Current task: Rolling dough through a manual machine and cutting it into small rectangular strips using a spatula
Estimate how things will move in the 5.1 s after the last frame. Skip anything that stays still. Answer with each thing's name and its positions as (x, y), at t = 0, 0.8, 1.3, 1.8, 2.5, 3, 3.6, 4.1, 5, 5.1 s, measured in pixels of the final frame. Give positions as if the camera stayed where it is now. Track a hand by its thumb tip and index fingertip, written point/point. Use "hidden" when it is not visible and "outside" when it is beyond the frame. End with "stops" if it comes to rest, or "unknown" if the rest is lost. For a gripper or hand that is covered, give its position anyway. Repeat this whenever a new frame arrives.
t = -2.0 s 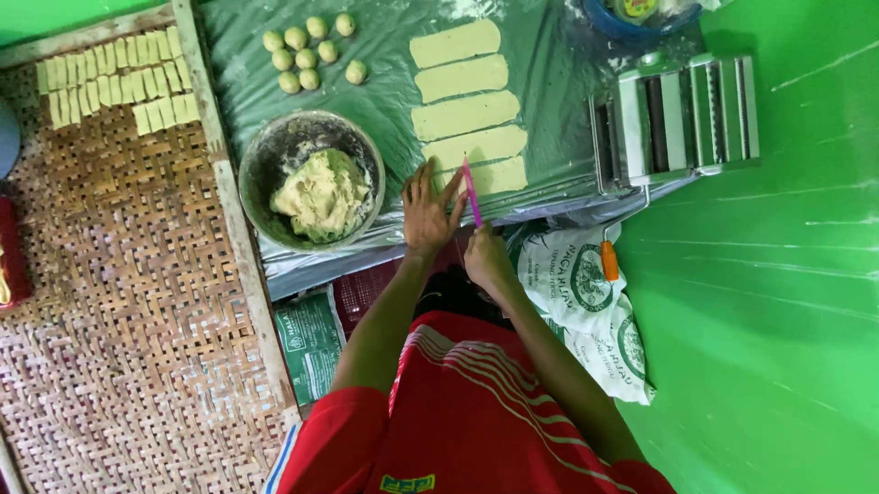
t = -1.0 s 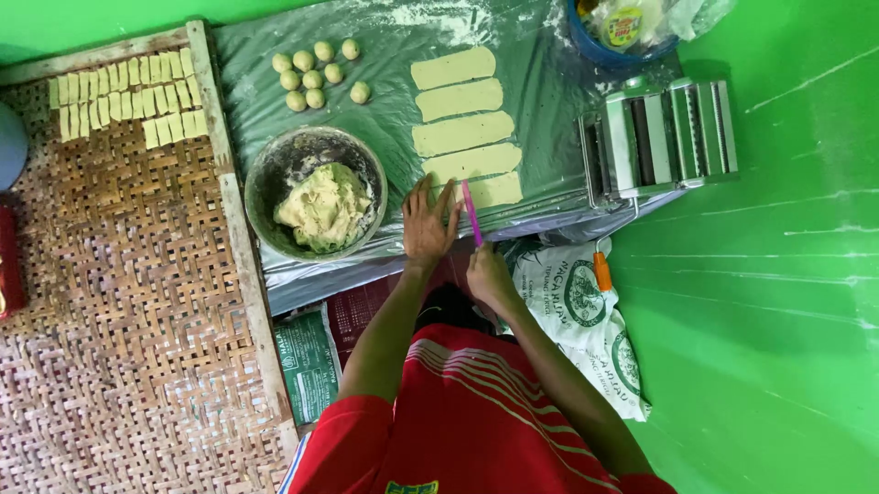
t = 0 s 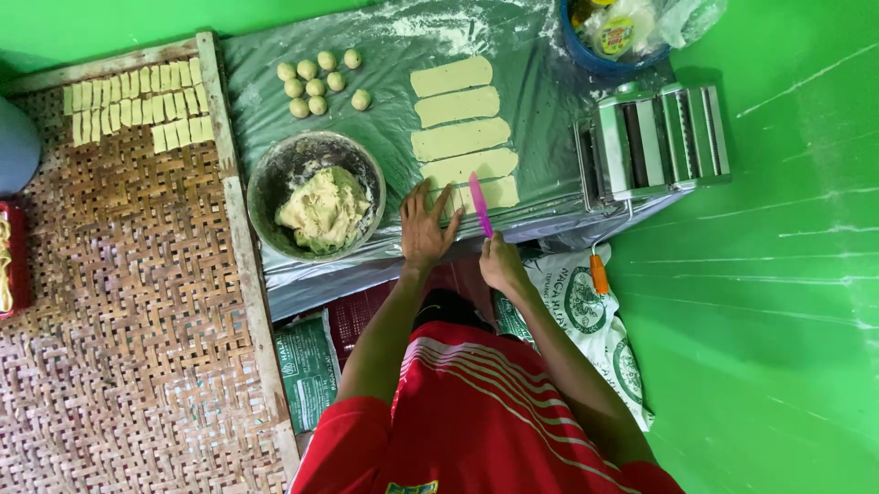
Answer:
pink plastic spatula: (482, 213) (478, 211) (482, 224) (487, 241) (489, 215) (487, 213) (484, 211) (485, 209) (485, 208) (487, 215)
left hand: (461, 209)/(450, 186) (472, 207)/(469, 189) (471, 208)/(467, 189) (467, 205)/(465, 184) (477, 209)/(466, 182) (475, 208)/(467, 183) (477, 215)/(479, 191) (474, 214)/(478, 191) (476, 214)/(467, 187) (475, 213)/(467, 186)
right hand: (481, 243)/(482, 250) (477, 243)/(478, 252) (482, 251)/(483, 258) (485, 274)/(487, 285) (486, 245)/(490, 251) stops

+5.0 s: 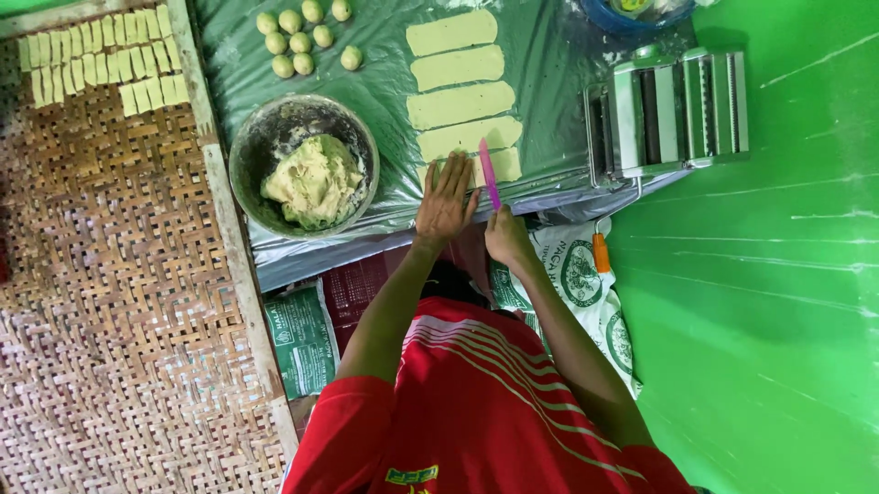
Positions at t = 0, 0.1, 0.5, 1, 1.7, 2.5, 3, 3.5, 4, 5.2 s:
pink plastic spatula: (492, 182) (493, 190) (493, 190) (509, 189) (504, 183) (501, 187) (503, 186) (505, 190) (517, 195) (511, 184)
left hand: (481, 189)/(473, 160) (481, 189)/(472, 159) (481, 190)/(471, 160) (489, 182)/(484, 162) (494, 179)/(493, 155) (494, 180)/(492, 157) (493, 177)/(484, 153) (492, 179)/(478, 154) (490, 179)/(483, 152) (497, 189)/(502, 160)
right hand: (493, 215)/(493, 223) (492, 222)/(493, 230) (494, 217)/(491, 227) (506, 223)/(510, 222) (504, 214)/(505, 221) (502, 216)/(504, 217) (498, 222)/(499, 228) (503, 223)/(502, 230) (516, 225)/(513, 234) (510, 217)/(510, 224)

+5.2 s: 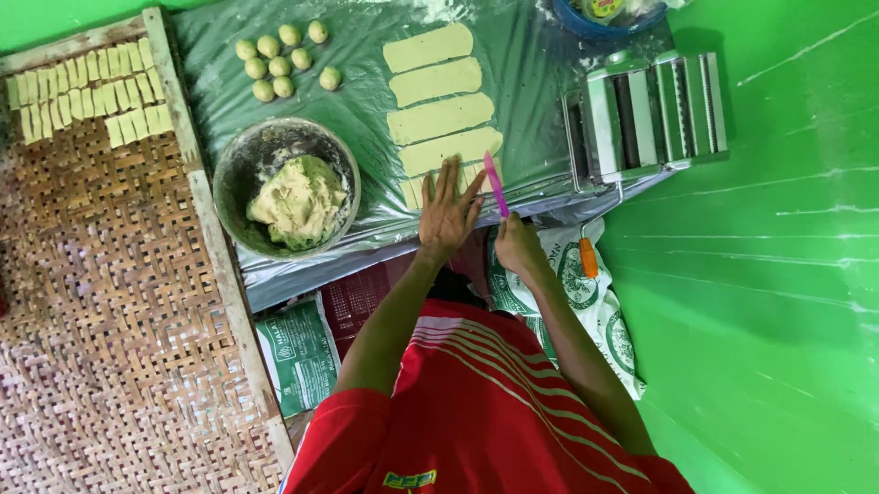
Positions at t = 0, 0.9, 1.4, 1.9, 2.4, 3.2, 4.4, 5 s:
pink plastic spatula: (499, 193) (500, 200) (498, 192) (499, 189) (504, 204) (573, 231) (562, 257) (552, 244)
left hand: (483, 199)/(487, 170) (482, 197)/(487, 169) (483, 197)/(487, 170) (483, 198)/(487, 169) (484, 197)/(486, 168) (496, 215)/(499, 193) (511, 220)/(506, 187) (471, 216)/(473, 192)
right hand: (498, 226)/(500, 233) (499, 231)/(502, 236) (494, 227)/(495, 232) (498, 222)/(501, 226) (500, 239)/(502, 249) (563, 256)/(555, 261) (555, 283)/(544, 286) (543, 270)/(535, 274)

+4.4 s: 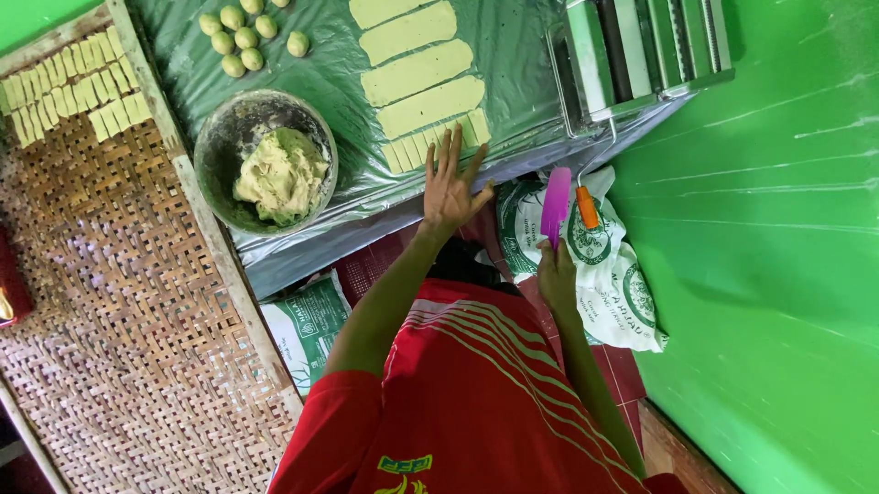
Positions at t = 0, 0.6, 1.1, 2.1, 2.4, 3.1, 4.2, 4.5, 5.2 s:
pink plastic spatula: (554, 215) (541, 202) (400, 145) (393, 149) (395, 160) (400, 164) (398, 165) (409, 156) (440, 160)
left hand: (495, 180)/(488, 144) (453, 179)/(452, 154) (384, 146)/(379, 134) (376, 137)/(378, 120) (382, 141)/(380, 128) (387, 158)/(395, 143) (395, 152)/(394, 142) (390, 153)/(392, 148) (268, 189)/(274, 175)
right hand: (546, 243)/(537, 248) (532, 231)/(526, 235) (406, 167)/(417, 172) (396, 178)/(415, 189) (399, 188)/(418, 198) (404, 191)/(423, 202) (402, 197)/(422, 206) (417, 191)/(426, 199) (449, 186)/(447, 204)

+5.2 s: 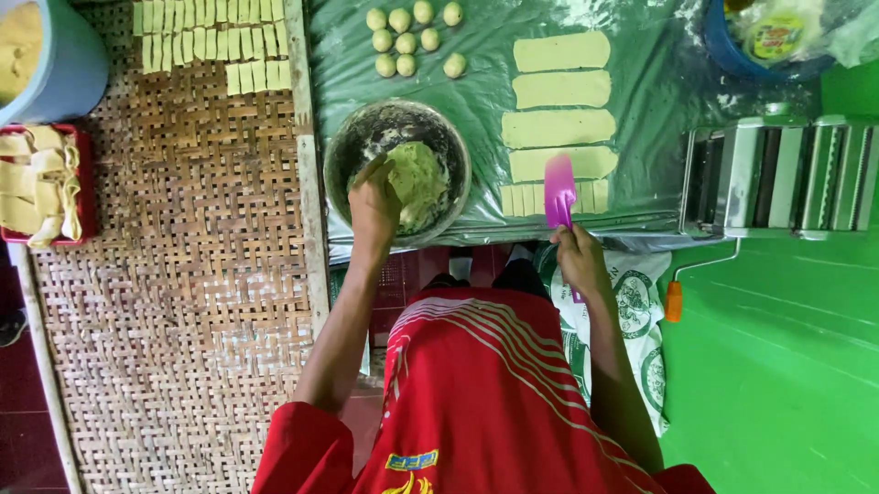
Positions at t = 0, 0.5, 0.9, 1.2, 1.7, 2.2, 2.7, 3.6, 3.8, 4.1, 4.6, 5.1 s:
pink plastic spatula: (560, 202) (583, 187) (560, 195) (523, 185) (525, 184) (526, 179) (523, 183) (530, 204) (527, 196) (523, 180) (524, 188) (531, 199)
left hand: (386, 182)/(395, 168) (397, 176)/(383, 154) (384, 178)/(384, 164) (460, 203)/(463, 188) (501, 199)/(509, 180) (513, 173)/(514, 161) (511, 173)/(511, 158) (508, 173)/(503, 153) stops
right hand: (564, 229)/(552, 244) (581, 216)/(567, 229) (556, 220)/(554, 225) (523, 212)/(527, 214) (529, 207)/(533, 209) (525, 215)/(529, 220) (521, 219)/(525, 222) (529, 237)/(537, 242) (523, 234)/(531, 235) (520, 221)/(526, 221) (517, 230)/(528, 230) (529, 231)/(535, 240)

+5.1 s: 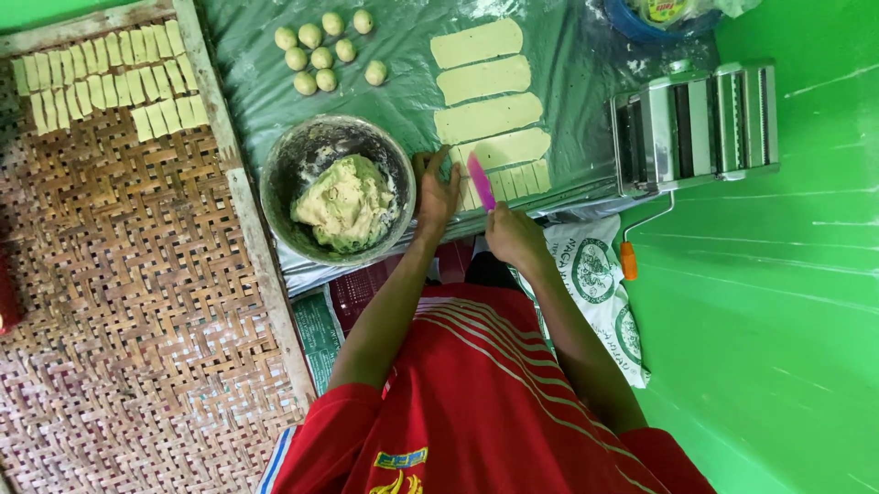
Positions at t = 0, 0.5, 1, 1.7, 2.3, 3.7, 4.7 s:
pink plastic spatula: (483, 188) (485, 170) (481, 167) (485, 180) (491, 193) (498, 175) (492, 171)
left hand: (460, 166)/(451, 148) (466, 166)/(450, 148) (471, 170)/(467, 149) (471, 171)/(470, 150) (463, 170)/(460, 146) (473, 176)/(472, 148) (490, 181)/(475, 144)
right hand: (487, 219)/(494, 227) (489, 197)/(493, 206) (487, 197)/(491, 204) (488, 213)/(494, 219) (493, 229)/(503, 229) (504, 202)/(505, 208) (495, 202)/(500, 210)

